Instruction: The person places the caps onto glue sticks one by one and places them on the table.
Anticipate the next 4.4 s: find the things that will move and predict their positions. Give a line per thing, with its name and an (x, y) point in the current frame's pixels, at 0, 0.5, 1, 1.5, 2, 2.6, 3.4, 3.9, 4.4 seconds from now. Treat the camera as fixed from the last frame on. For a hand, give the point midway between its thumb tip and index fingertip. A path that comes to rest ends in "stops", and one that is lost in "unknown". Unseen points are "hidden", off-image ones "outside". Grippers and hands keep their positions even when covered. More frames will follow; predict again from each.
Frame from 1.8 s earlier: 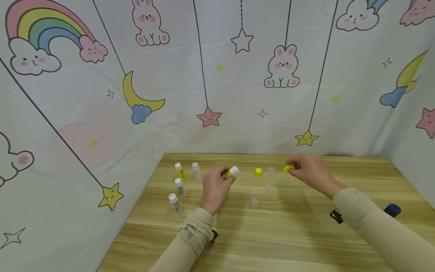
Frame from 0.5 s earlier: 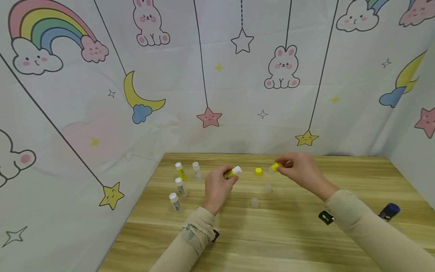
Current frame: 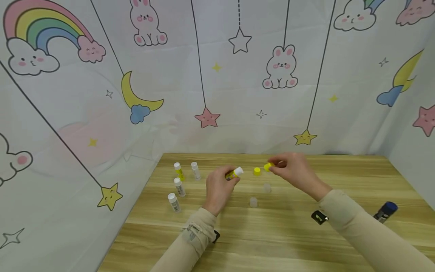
large yellow glue stick: (234, 174) (235, 175) (237, 175) (238, 175) (239, 176) stops
large yellow cap: (268, 166) (265, 167) (262, 168) (260, 168) (258, 168) (256, 170) (253, 171) stops
left hand: (235, 172) (237, 173) (239, 173) (240, 174) (241, 174) (242, 175) stops
right hand: (264, 166) (261, 166) (258, 167) (256, 167) (254, 168) (253, 168) (250, 170) stops

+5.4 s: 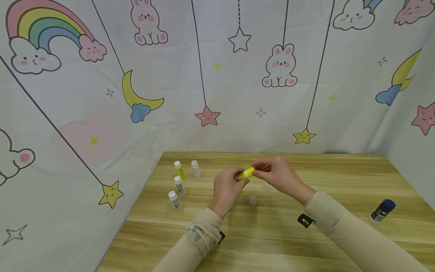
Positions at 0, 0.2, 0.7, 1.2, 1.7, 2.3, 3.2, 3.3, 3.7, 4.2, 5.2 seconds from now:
large yellow glue stick: (242, 175) (242, 175) (243, 176) (247, 177) (251, 176) (258, 186) (284, 197) (285, 197) (293, 200) (303, 201) (327, 204)
large yellow cap: (250, 172) (250, 172) (249, 173) (252, 174) (256, 173) (267, 179) (291, 189) (292, 189) (300, 191) (309, 191) (332, 194)
left hand: (244, 175) (244, 174) (245, 175) (247, 177) (252, 177) (241, 170) (223, 160) (221, 159) (214, 157) (208, 157) (198, 157)
right hand: (247, 170) (247, 170) (247, 171) (249, 174) (251, 172) (260, 178) (283, 187) (285, 188) (291, 189) (300, 190) (320, 194)

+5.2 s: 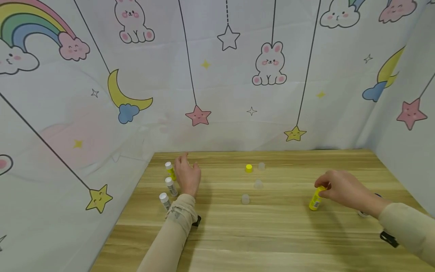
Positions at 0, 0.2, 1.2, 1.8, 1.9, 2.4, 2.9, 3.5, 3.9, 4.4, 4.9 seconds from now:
large yellow glue stick: (317, 200) (320, 201) (343, 205) stops
large yellow cap: (322, 190) (326, 190) (348, 194) (351, 195) stops
white glue stick: (186, 168) (186, 168) (186, 168) (187, 166) (187, 166) (187, 167) (191, 167) (192, 166) (195, 166) (200, 166) (206, 167)
left hand: (189, 157) (189, 157) (186, 162) (184, 166) (185, 167) (185, 167) (188, 166) (191, 164) (195, 164) (201, 164) (207, 165)
right hand: (311, 190) (314, 191) (336, 195) (339, 196) (338, 196) (336, 195) (326, 188) (305, 181) (289, 176) (272, 172) (263, 169)

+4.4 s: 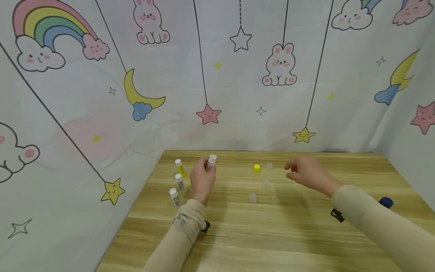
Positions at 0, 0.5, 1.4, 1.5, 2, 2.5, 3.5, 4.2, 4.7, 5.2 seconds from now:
white glue stick: (211, 162) (217, 163) (225, 164) (226, 164) (227, 166) (228, 166) (231, 165) (235, 165) (237, 164) (240, 167)
left hand: (210, 162) (216, 163) (224, 164) (225, 164) (227, 165) (227, 166) (230, 165) (233, 165) (236, 164) (238, 166)
right hand: (281, 173) (271, 169) (266, 163) (265, 163) (264, 166) (266, 166) (270, 168) (266, 167) (261, 166) (257, 166)

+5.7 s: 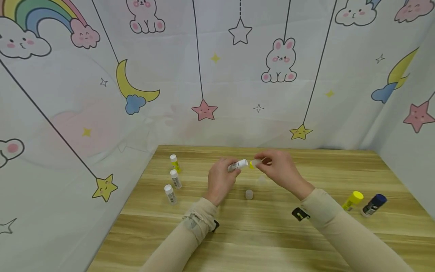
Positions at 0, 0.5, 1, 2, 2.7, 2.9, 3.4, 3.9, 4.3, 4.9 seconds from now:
white glue stick: (238, 165) (239, 167) (240, 168) (242, 169) (242, 171) (242, 171) (244, 171) (244, 177) (251, 181) (272, 186)
clear cap: (256, 162) (253, 162) (251, 163) (251, 165) (249, 167) (249, 168) (249, 168) (250, 174) (261, 176) (281, 181)
left hand: (236, 166) (237, 168) (237, 168) (239, 170) (241, 171) (242, 172) (242, 171) (241, 176) (230, 174) (212, 175)
right hand: (250, 162) (248, 162) (246, 163) (245, 164) (245, 165) (245, 165) (245, 165) (246, 171) (255, 173) (274, 178)

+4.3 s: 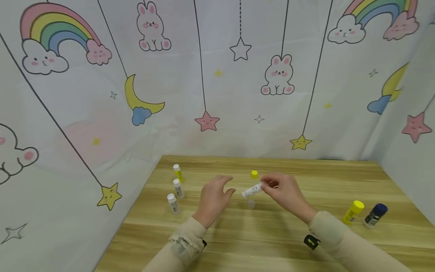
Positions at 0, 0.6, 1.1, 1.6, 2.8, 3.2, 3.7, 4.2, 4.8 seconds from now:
white glue stick: (252, 190) (274, 195) (292, 198) (307, 200) (335, 212) stops
clear cap: (262, 186) (282, 190) (301, 191) (314, 193) (341, 203) (343, 204) (339, 204) hidden hidden
left hand: (231, 183) (214, 184) (198, 185) (183, 189) (168, 192) (170, 194) (172, 198) (174, 200) (177, 193)
right hand: (256, 182) (275, 187) (293, 189) (305, 191) (329, 200) (331, 202) (326, 200) (324, 192) (308, 184)

